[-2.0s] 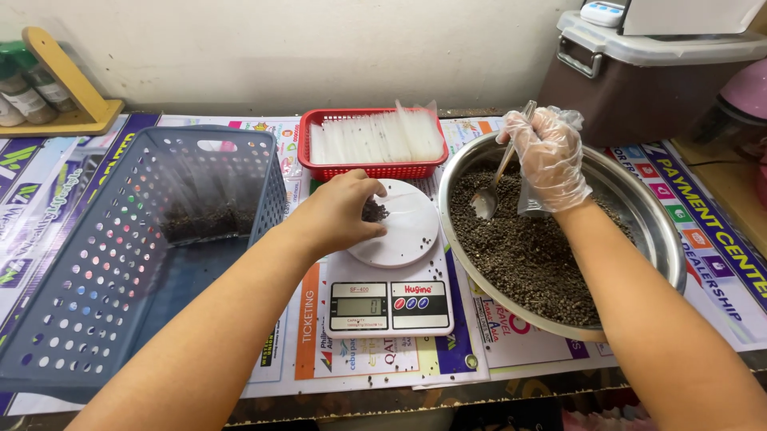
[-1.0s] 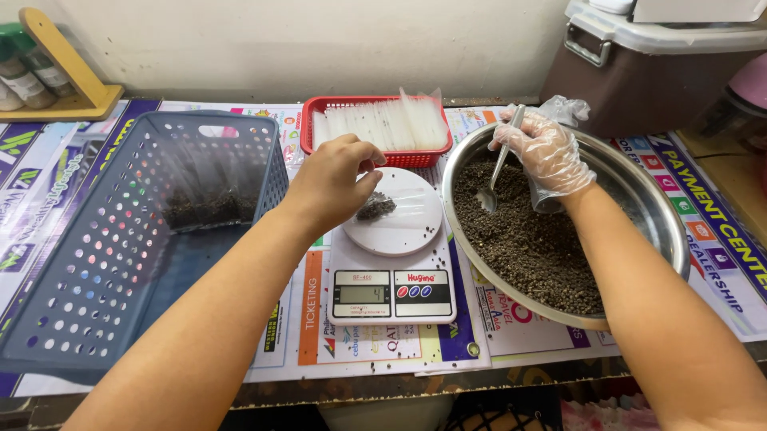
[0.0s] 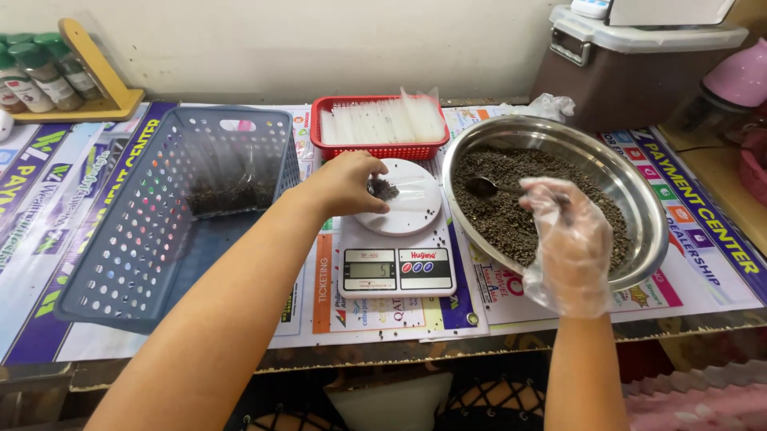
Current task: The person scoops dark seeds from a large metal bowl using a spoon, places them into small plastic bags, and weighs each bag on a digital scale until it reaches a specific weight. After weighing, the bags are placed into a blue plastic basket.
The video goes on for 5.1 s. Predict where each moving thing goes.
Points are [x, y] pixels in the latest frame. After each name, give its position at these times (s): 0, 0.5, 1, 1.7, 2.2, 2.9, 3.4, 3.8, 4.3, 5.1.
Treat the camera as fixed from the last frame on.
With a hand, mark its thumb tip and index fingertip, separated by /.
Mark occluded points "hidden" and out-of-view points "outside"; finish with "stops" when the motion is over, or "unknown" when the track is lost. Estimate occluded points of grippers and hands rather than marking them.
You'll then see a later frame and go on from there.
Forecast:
metal spoon: [515, 192] [504, 213] [505, 209] [511, 204] stops
small clear plastic bag: [394, 190] [395, 194] [386, 176] [386, 173] [390, 182] [353, 96] [205, 200] [200, 189] stops
left hand: [383, 210]/[383, 174] [384, 215]/[389, 182] [394, 188]/[392, 171] [398, 165]/[393, 169] [391, 178]/[392, 168] [352, 83]/[351, 82] [204, 191]/[202, 194] [193, 182]/[183, 170] [206, 226]/[208, 220] [165, 162]/[151, 141]
right hand: [534, 201]/[527, 187] [519, 234]/[505, 220] [522, 227]/[508, 211] [539, 213]/[522, 209] [533, 219]/[520, 209] stops

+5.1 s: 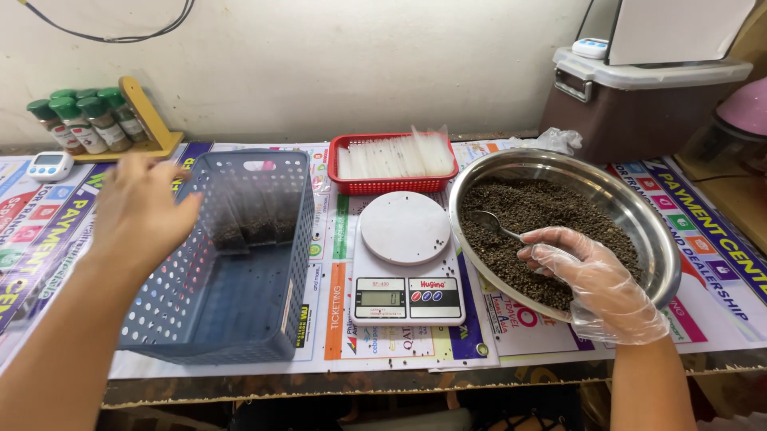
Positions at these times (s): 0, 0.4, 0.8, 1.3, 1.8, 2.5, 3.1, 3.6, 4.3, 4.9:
metal spoon: [515, 236] [516, 236] [515, 233] [513, 234] [513, 233] [516, 234] [552, 207] [504, 208] [480, 193] [534, 182]
small clear plastic bag: hidden hidden hidden [349, 157] [355, 152] [381, 152] [412, 204] [411, 200] [417, 190] [414, 187]
left hand: [198, 196]/[187, 178] [376, 153]/[369, 142] [383, 181]/[362, 187] [360, 182]/[362, 185] [361, 179]/[366, 166] [374, 138]/[366, 133] [421, 194]/[426, 191] [419, 193]/[423, 197] [435, 214]/[444, 166] [413, 210]/[417, 179]
right hand: [538, 250]/[524, 242] [537, 254]/[522, 245] [537, 251]/[524, 243] [535, 250]/[521, 244] [535, 250]/[522, 243] [537, 249]/[523, 243] [597, 214]/[582, 200] [551, 219]/[534, 205] [508, 193]/[505, 186] [581, 176]/[563, 175]

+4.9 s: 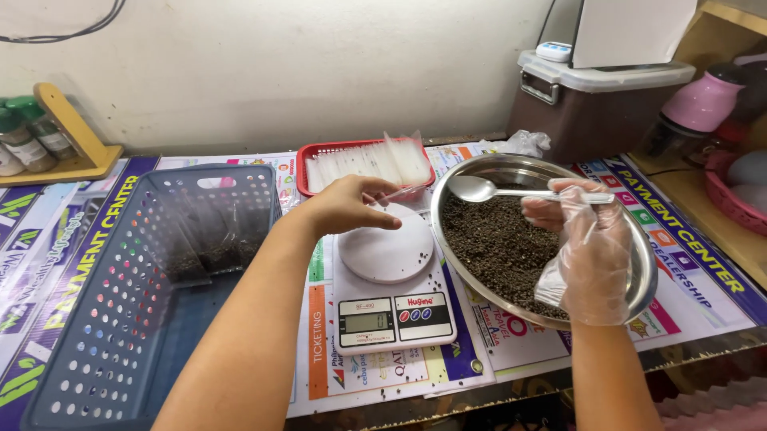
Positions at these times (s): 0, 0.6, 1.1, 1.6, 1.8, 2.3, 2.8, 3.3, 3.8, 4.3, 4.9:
metal spoon: [525, 193] [530, 234] [552, 222] [532, 212] [511, 210] [478, 184] [535, 226] [532, 232] [527, 233] stops
small clear plastic bag: [395, 200] [402, 210] [405, 216] [406, 221] [407, 224] [400, 204] [391, 224] [389, 237] [389, 237] [393, 237] [393, 229]
left hand: [397, 226]/[398, 191] [391, 237]/[404, 209] [393, 239]/[407, 212] [396, 241]/[409, 214] [398, 242]/[412, 216] [399, 234]/[401, 204] [373, 246]/[389, 219] [377, 205]/[374, 191] [373, 218]/[379, 196] [388, 247]/[391, 216] [391, 240]/[397, 223]
right hand: [573, 185]/[553, 184] [565, 215]/[546, 221] [599, 217]/[585, 216] [584, 203]/[574, 205] [558, 194]/[538, 198] [519, 192]/[502, 183] [576, 224]/[560, 222] [569, 229]/[553, 225] [559, 233]/[548, 232] [556, 240]/[540, 229] [555, 239]/[539, 229]

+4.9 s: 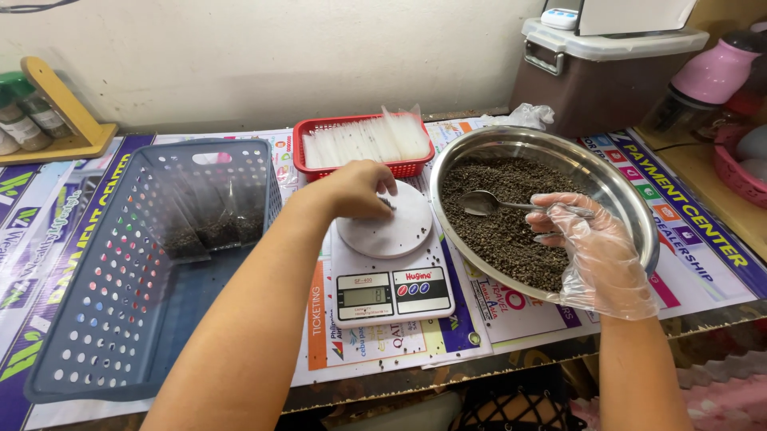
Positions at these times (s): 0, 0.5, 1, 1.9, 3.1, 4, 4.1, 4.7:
small clear plastic bag: [389, 204] [378, 186] [380, 178] [360, 178] [380, 182] [375, 181] stops
left hand: [388, 214]/[393, 197] [384, 192]/[381, 162] [375, 179]/[373, 174] [393, 163]/[361, 171] [390, 181]/[387, 180] [385, 163]/[389, 182] [381, 158]/[390, 176] [386, 182]/[387, 179]

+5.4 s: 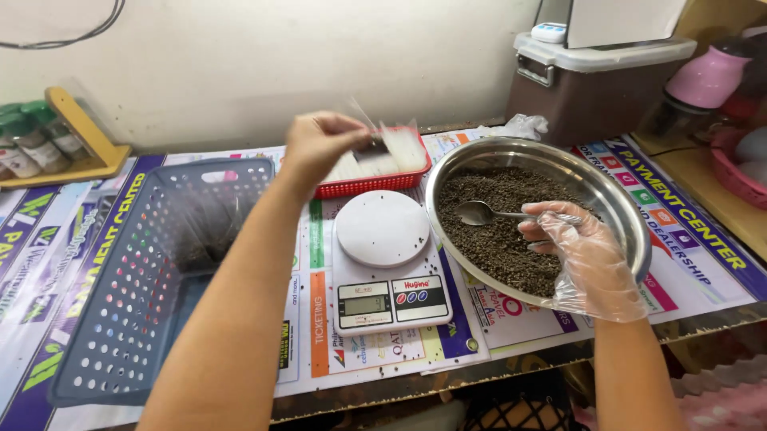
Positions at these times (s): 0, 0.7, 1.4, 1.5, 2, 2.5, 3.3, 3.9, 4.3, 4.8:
metal spoon: [518, 215] [523, 216] [524, 215] [524, 215] [524, 215] [523, 214] [523, 217] [525, 193] [492, 204] [454, 213]
small clear plastic bag: [366, 135] [224, 229] [236, 226] stops
small clear plastic bag: hidden hidden hidden hidden hidden [327, 156] [377, 186] [390, 212] [398, 216] [395, 219]
left hand: [371, 136]/[366, 132] [218, 219]/[221, 222] [231, 204]/[215, 193] [237, 194]/[224, 193] [337, 149]/[342, 146] [317, 173]/[338, 164] [384, 171]/[375, 151] [388, 210]/[395, 183] [393, 215]/[402, 188] [399, 216]/[405, 199]
right hand: [544, 220]/[527, 211] [552, 219]/[534, 211] [552, 220]/[535, 210] [553, 219]/[534, 211] [550, 223]/[533, 212] [550, 219]/[532, 211] [546, 220]/[530, 213] [573, 202]/[554, 186] [539, 214]/[518, 204] [486, 214]/[473, 206]

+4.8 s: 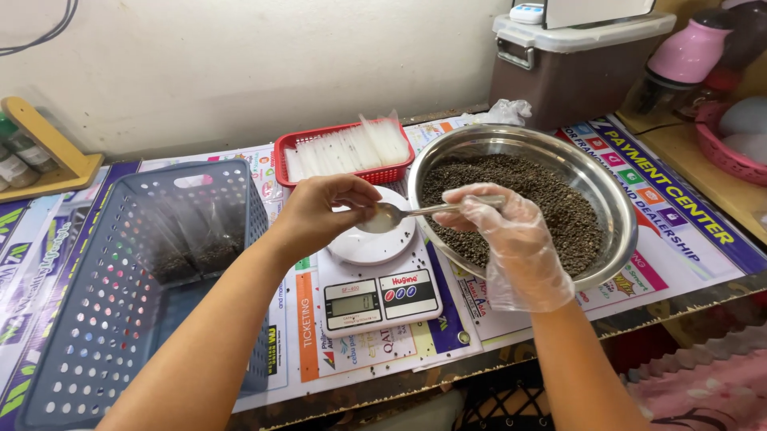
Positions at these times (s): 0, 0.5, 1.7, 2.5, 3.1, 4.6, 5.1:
metal spoon: [429, 210] [429, 191] [423, 197] [490, 196] [485, 207] [504, 199] [486, 204]
small clear plastic bag: [372, 220] [362, 205] [370, 211] [370, 211] [369, 210] [375, 216] [381, 213]
left hand: [375, 216]/[380, 198] [377, 213]/[363, 187] [366, 234]/[371, 192] [360, 233]/[369, 191] [355, 234]/[362, 192] [367, 243]/[366, 199] [375, 244]/[374, 197]
right hand: [461, 208]/[447, 201] [468, 183]/[454, 180] [450, 188]/[442, 182] [514, 194]/[502, 187] [501, 218]/[491, 204] [565, 207]/[536, 192] [546, 198]/[517, 194]

